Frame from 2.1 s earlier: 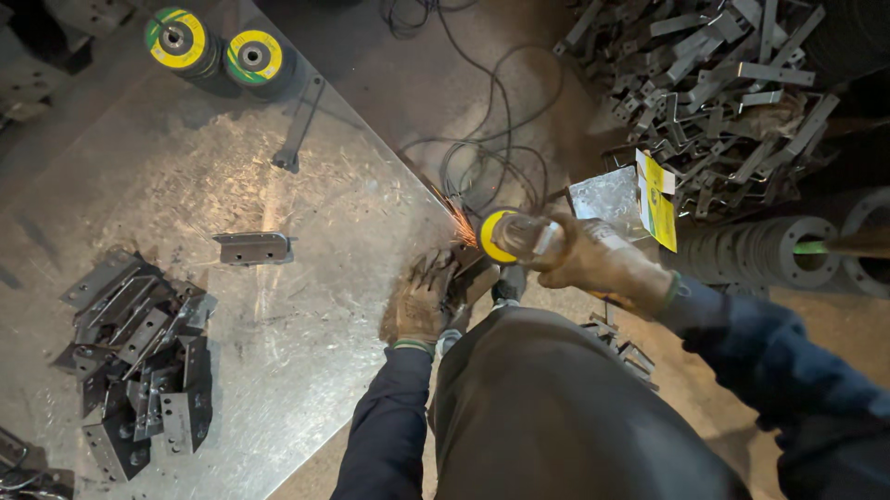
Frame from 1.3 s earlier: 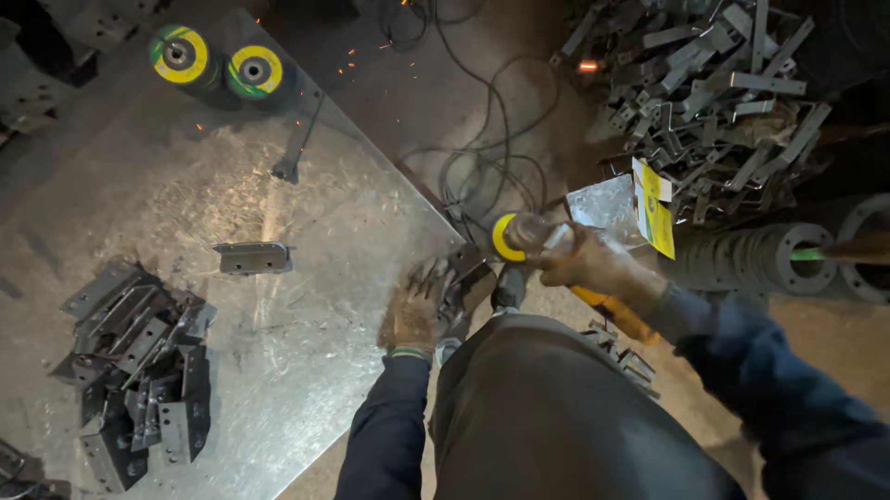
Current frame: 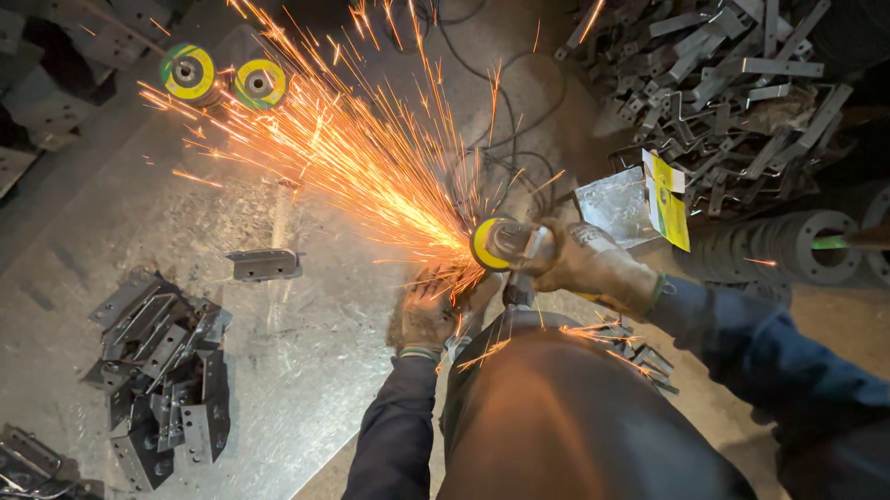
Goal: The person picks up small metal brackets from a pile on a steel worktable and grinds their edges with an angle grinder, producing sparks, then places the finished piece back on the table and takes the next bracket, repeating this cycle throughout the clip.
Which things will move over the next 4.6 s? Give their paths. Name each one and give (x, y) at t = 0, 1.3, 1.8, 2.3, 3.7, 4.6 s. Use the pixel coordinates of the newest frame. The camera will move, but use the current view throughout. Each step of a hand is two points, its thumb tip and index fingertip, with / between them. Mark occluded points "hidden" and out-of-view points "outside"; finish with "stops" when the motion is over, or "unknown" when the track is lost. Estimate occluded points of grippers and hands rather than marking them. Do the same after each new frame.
yellow angle grinder: (553, 260) (571, 265) (567, 274) (564, 272) (565, 263) (561, 251)
dark metal angle bracket with holes: (470, 287) (469, 272) (468, 277) (467, 281) (459, 266) (453, 254)
left hand: (455, 304)/(452, 270) (459, 298)/(455, 263) (451, 298)/(455, 262) (462, 301)/(454, 270) (454, 286)/(445, 257) (445, 277)/(443, 244)
right hand: (535, 289)/(534, 224) (542, 282)/(524, 244) (540, 282)/(518, 249) (533, 281)/(513, 249) (542, 262)/(528, 238) (544, 251)/(531, 247)

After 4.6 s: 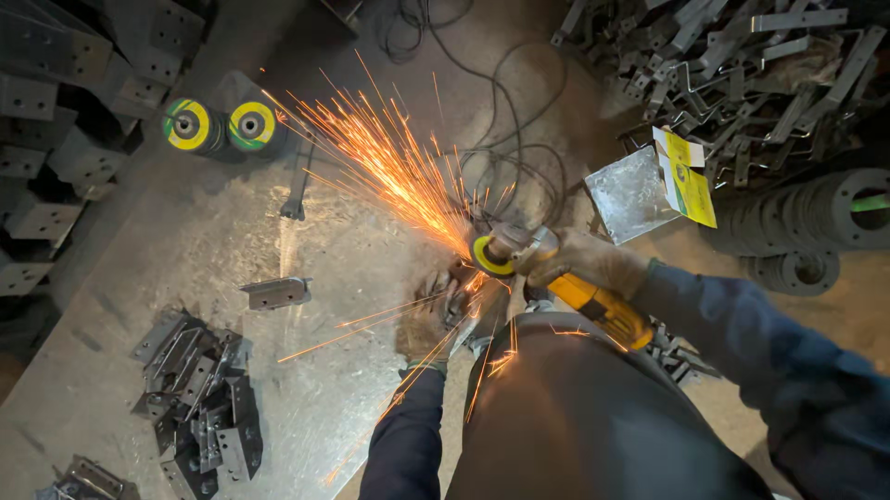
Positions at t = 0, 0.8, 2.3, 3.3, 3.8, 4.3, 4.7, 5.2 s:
yellow angle grinder: (559, 279) (542, 270) (547, 255) (557, 253) (549, 249) (596, 240) (565, 247) (571, 253)
dark metal angle bracket with holes: (464, 285) (449, 273) (456, 277) (462, 271) (460, 279) (459, 265) stops
left hand: (460, 306)/(454, 277) (441, 298)/(434, 271) (456, 300)/(448, 269) (461, 298)/(449, 263) (458, 289)/(451, 265) (453, 290)/(444, 262) stops
right hand: (544, 281)/(532, 277) (521, 263)/(506, 264) (527, 283)/(528, 223) (522, 271)/(514, 215) (519, 274)/(511, 224) (563, 244)/(549, 212) (534, 261)/(526, 224) (538, 253)/(526, 235)

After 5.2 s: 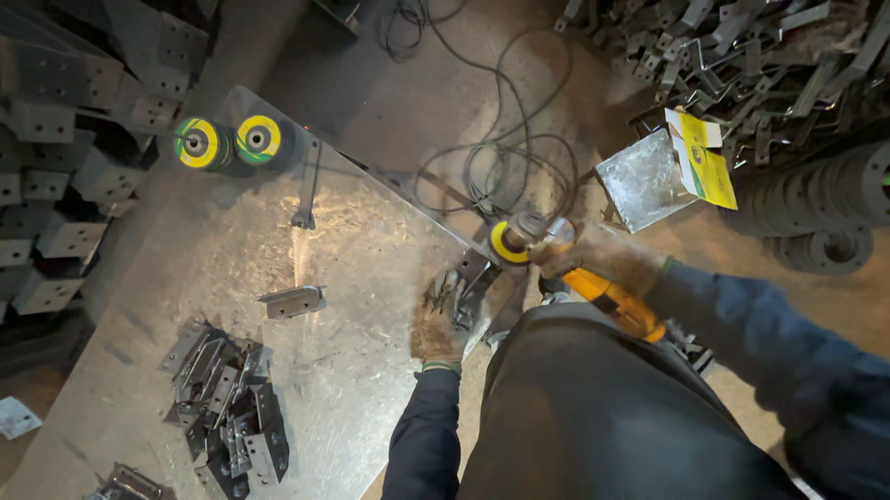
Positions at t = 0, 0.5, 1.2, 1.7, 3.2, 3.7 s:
yellow angle grinder: (573, 272) (565, 269) (563, 259) (575, 257) (609, 212) (720, 166)
dark metal angle bracket with holes: (474, 281) (476, 283) (476, 284) (479, 270) (504, 227) (530, 195)
left hand: (466, 302)/(461, 277) (469, 301)/(459, 275) (466, 298)/(463, 272) (473, 290)/(464, 266) (495, 252)/(491, 225) (518, 212)/(491, 183)
right hand: (543, 273)/(532, 256) (534, 274)/(523, 259) (533, 271)/(525, 234) (546, 254)/(535, 240) (582, 208)/(569, 205) (695, 160)/(681, 155)

